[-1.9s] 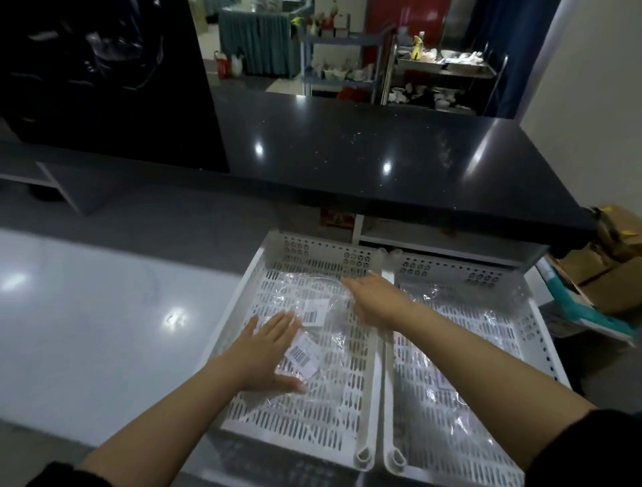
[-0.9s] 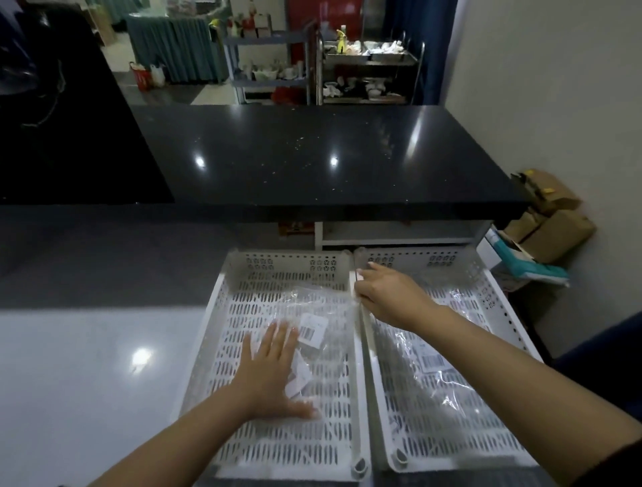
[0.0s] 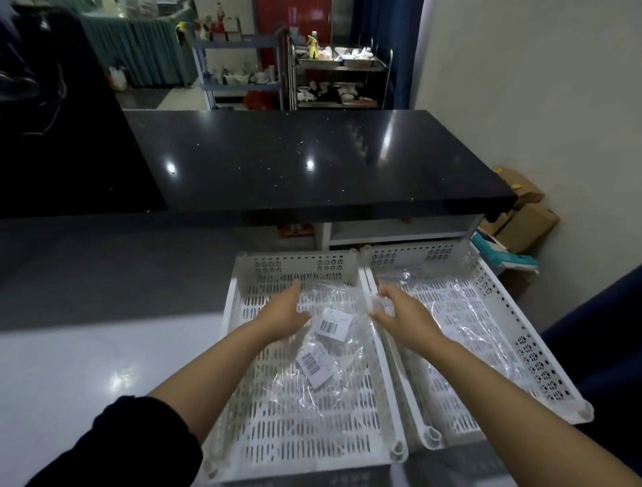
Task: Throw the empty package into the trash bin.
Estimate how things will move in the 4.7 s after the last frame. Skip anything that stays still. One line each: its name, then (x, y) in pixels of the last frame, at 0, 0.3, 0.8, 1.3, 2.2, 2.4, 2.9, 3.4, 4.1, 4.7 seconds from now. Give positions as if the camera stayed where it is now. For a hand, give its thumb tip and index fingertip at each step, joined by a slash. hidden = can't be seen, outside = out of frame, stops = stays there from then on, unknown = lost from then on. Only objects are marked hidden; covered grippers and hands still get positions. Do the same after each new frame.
clear zip bag with two barcode labels: (323, 346) (336, 323) (348, 283) (318, 272) (314, 313) (317, 340) (318, 320) (305, 357) (301, 363) (315, 351)
left hand: (312, 313)/(298, 275) (318, 313)/(297, 284) (319, 280)/(323, 283) (271, 279)/(243, 234) (268, 307)/(277, 295) (271, 350)/(289, 313) (282, 308)/(294, 300) (289, 361)/(295, 323) (295, 362)/(293, 321) (402, 331)/(406, 292)
right hand: (370, 309)/(376, 295) (375, 281)/(382, 283) (373, 278)/(393, 242) (363, 267)/(365, 228) (363, 317)/(358, 307) (367, 346)/(368, 344) (361, 321)/(352, 312) (327, 378)/(317, 345) (315, 393)/(310, 340) (444, 336)/(445, 301)

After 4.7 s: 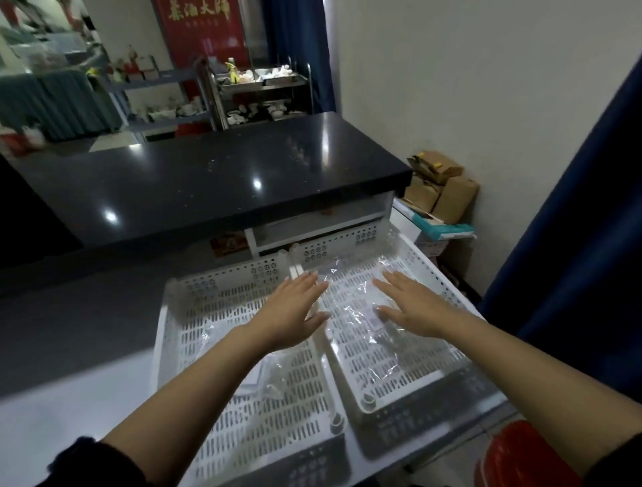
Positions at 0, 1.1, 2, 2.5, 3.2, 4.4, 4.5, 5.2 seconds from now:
clear zip bag with two barcode labels: (246, 362) (246, 362) (246, 362) (246, 362) (246, 362) (241, 361) (240, 363) (226, 350)
clear zip bag with one barcode label: (371, 319) (389, 313) (433, 253) (464, 234) (363, 282) (238, 350) (238, 352) (218, 346)
left hand: (330, 311)/(330, 275) (365, 310)/(346, 280) (375, 272)/(338, 258) (392, 247)/(394, 248) (285, 285)/(283, 253) (215, 361)/(215, 369) (224, 349)/(215, 339) (210, 344)/(210, 333)
right hand: (374, 307)/(372, 276) (402, 298)/(392, 268) (427, 250)/(406, 220) (483, 222)/(475, 185) (394, 240)/(380, 218) (271, 388)/(271, 378) (267, 391)/(266, 381) (258, 404)/(257, 333)

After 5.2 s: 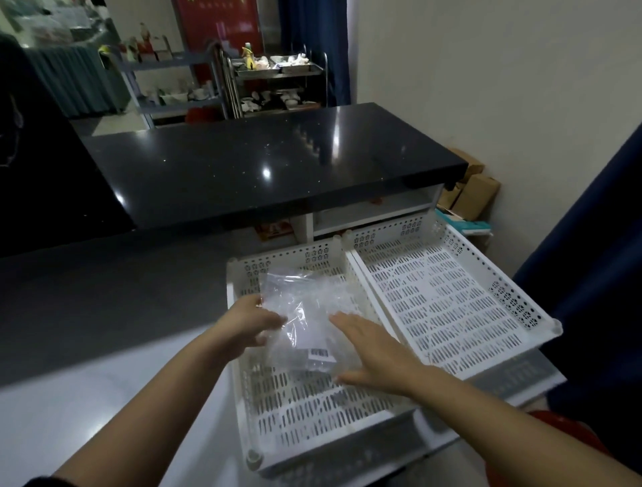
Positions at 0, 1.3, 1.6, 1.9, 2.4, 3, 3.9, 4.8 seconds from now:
clear zip bag with two barcode labels: (309, 326) (627, 290) outside outside outside outside outside (620, 482)
clear zip bag with one barcode label: (309, 321) (610, 287) outside outside outside outside outside outside
left hand: (286, 321)/(281, 311) (591, 346)/(605, 261) outside outside outside outside (636, 458)/outside (603, 470)/(612, 456)
right hand: (331, 379)/(327, 312) outside outside outside outside outside outside outside

